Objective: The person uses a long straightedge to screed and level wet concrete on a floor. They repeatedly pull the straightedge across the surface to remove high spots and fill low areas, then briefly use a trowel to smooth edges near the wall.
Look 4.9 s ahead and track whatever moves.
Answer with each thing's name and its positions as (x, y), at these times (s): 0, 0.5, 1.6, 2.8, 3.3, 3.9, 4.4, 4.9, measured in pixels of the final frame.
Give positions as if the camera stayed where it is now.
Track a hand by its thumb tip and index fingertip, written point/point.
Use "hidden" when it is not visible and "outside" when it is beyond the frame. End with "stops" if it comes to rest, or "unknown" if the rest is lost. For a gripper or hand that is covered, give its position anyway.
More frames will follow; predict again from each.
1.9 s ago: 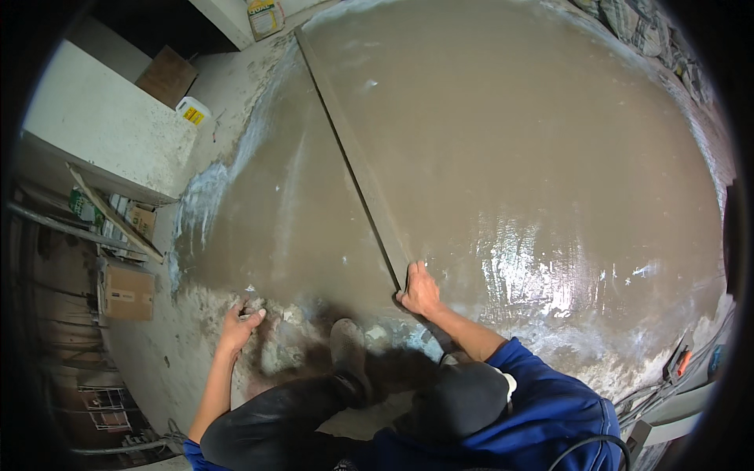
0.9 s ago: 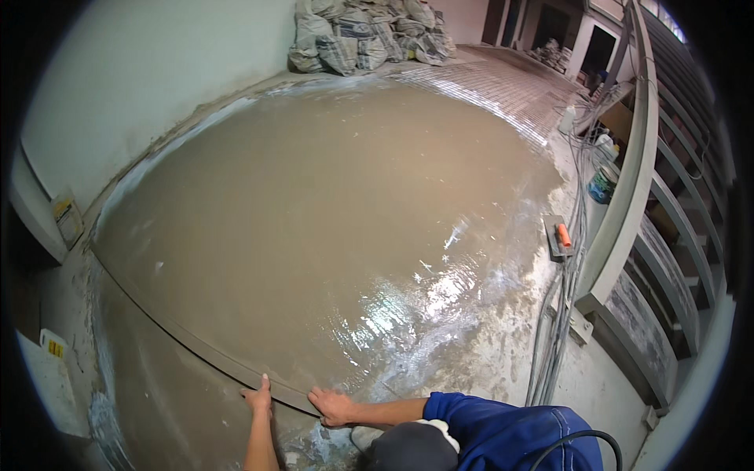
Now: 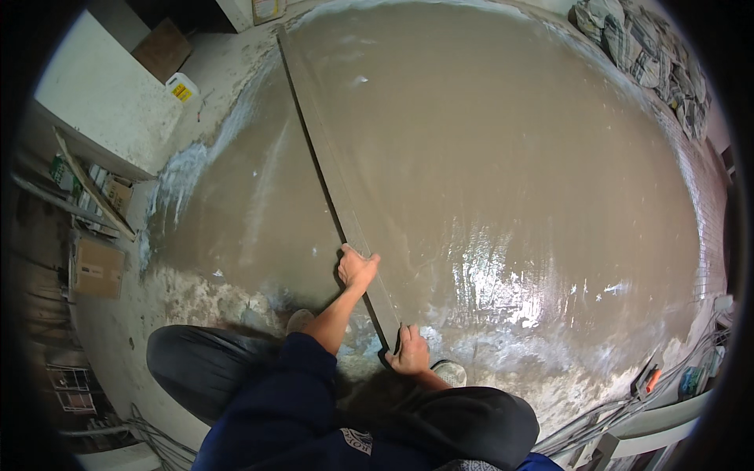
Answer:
long metal straightedge: (333, 197) (321, 205) (347, 187) (280, 230) (292, 241) (296, 239) (302, 217) (323, 195)
left hand: (375, 257)/(344, 247) (366, 272)/(336, 265) (380, 242)/(352, 232) (336, 297)/(306, 292) (341, 298)/(313, 295) (353, 309)/(321, 300) (357, 290)/(326, 282) (367, 260)/(337, 251)
right hand: (389, 353)/(403, 325) (382, 367)/(396, 337) (389, 336)/(402, 316) (368, 383)/(376, 356) (370, 382)/(378, 358) (373, 378)/(381, 353) (375, 366)/(383, 342) (377, 338)/(389, 318)

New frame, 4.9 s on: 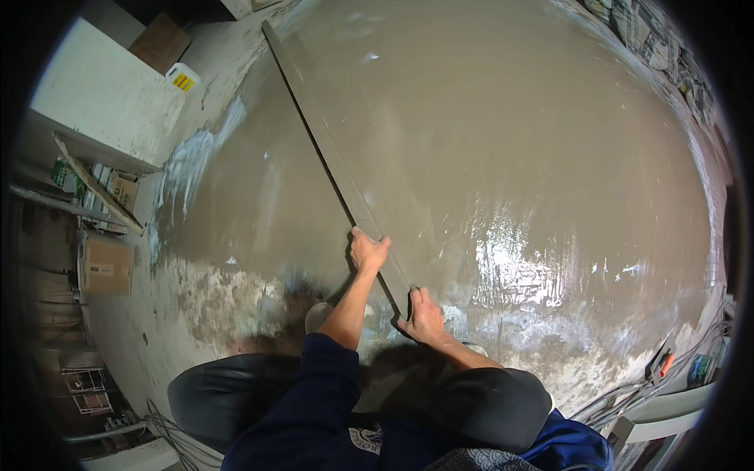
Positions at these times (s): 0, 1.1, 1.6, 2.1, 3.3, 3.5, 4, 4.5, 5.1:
long metal straightedge: (339, 174) (357, 124) (361, 104) (382, 97) (460, 103) (471, 105) (502, 114) (534, 126) (553, 131)
left hand: (387, 239)/(355, 232) (393, 175)/(366, 168) (390, 149)/(364, 141) (407, 143)/(380, 131) (477, 160)/(451, 138) (486, 164)/(461, 141) (510, 175)/(488, 150) (537, 188)/(517, 159) (551, 189)/(535, 163)
right hand: (400, 320)/(412, 299) (400, 251)/(414, 231) (394, 217)/(408, 200) (403, 212)/(420, 196) (461, 230)/(480, 217) (467, 233)/(487, 221) (489, 242)/(509, 233) (511, 253)/(531, 244) (526, 250)/(545, 245)

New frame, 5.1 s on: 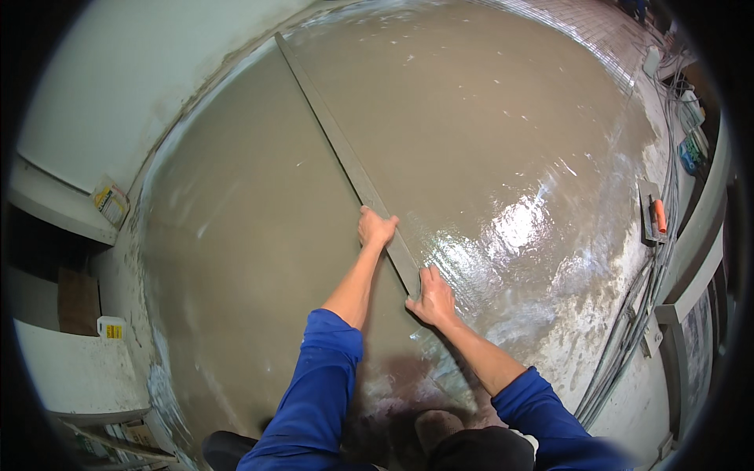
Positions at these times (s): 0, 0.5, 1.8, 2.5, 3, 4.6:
long metal straightedge: (352, 168) (386, 157) (459, 143) (460, 165) (460, 165) (461, 135)
left hand: (394, 220)/(363, 212) (421, 211)/(391, 199) (447, 249)/(429, 210) (355, 454)/(347, 424) (412, 336)/(408, 295) (475, 220)/(448, 202)
right hand: (410, 302)/(423, 280) (426, 295)/(442, 273) (469, 302)/(497, 274) (395, 421)/(386, 396) (449, 415)/(462, 385) (474, 309)/(493, 265)

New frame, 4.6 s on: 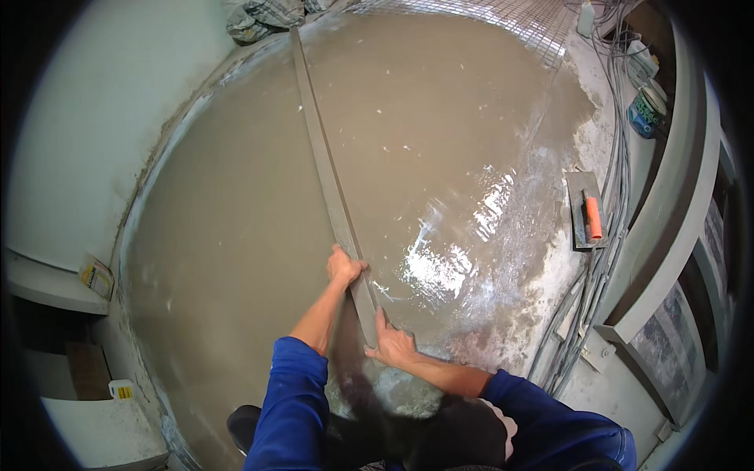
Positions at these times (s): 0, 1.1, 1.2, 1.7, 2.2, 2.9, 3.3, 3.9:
long metal straightedge: (331, 192) (379, 170) (383, 162) (420, 147) (467, 122) (516, 73) (523, 73) (523, 73)
left hand: (366, 266)/(339, 253) (417, 239)/(388, 228) (420, 230)/(392, 220) (452, 211)/(424, 201) (488, 172)/(464, 161) (237, 274)/(211, 258) (200, 419)/(179, 411) (258, 376)/(231, 365)
right hand: (366, 352)/(384, 308) (427, 323)/(443, 279) (433, 315)/(448, 271) (464, 295)/(479, 254) (493, 249)/(509, 215) (535, 156)/(548, 146) (545, 145)/(557, 133) (552, 160)/(554, 136)

